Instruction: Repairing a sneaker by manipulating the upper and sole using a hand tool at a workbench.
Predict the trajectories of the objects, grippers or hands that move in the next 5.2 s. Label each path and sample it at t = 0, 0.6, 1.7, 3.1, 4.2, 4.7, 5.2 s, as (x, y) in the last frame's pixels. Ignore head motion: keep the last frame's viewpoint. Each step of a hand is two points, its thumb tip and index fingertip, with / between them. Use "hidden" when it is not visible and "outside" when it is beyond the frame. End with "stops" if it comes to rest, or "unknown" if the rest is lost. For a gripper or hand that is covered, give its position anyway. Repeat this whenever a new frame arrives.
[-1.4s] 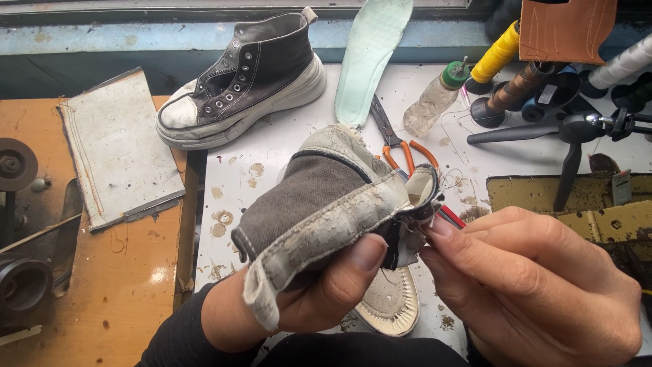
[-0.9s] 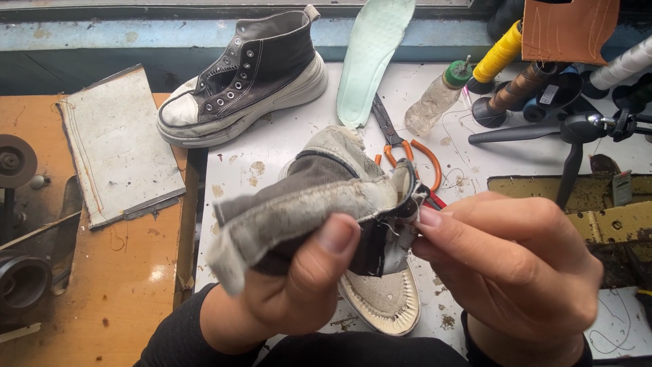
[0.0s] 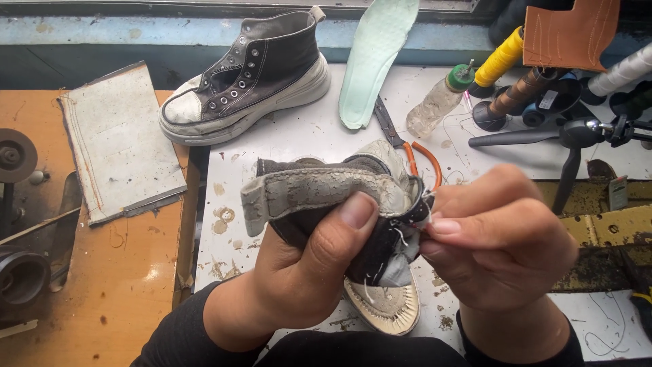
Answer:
black canvas sneaker upper without sole: (346, 209) (354, 200) (384, 213) (375, 197) (370, 173) (389, 167) (402, 167)
orange-handled seam ripper: hidden hidden hidden (515, 191) (492, 179) (525, 165) (504, 161)
left hand: (364, 197)/(389, 215) (378, 182)/(393, 213) (445, 288)/(429, 263) (388, 254)/(415, 213) (369, 195)/(387, 175) (358, 180)/(350, 99) (357, 140)/(292, 70)
right hand: (424, 243)/(448, 228) (431, 231)/(443, 220) (429, 264)/(467, 241) (438, 234)/(453, 148) (404, 193)/(437, 176) (435, 184)/(466, 162) (434, 197)/(444, 145)

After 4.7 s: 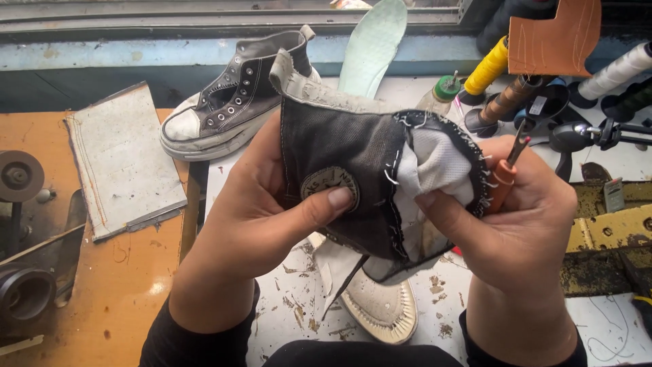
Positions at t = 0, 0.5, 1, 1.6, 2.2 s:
black canvas sneaker upper without sole: (375, 178) (388, 179) (394, 177) (405, 174) (392, 151)
orange-handled seam ripper: (505, 173) (486, 170) (492, 175) (510, 176) (489, 182)
left hand: (344, 193)/(335, 116) (342, 154)/(278, 92) (388, 219)/(363, 232) (374, 218)/(361, 228) (371, 208)/(360, 219)
right hand: (421, 194)/(450, 171) (421, 206)/(429, 155) (422, 208)/(433, 165) (425, 201)/(451, 154) (414, 211)/(452, 152)

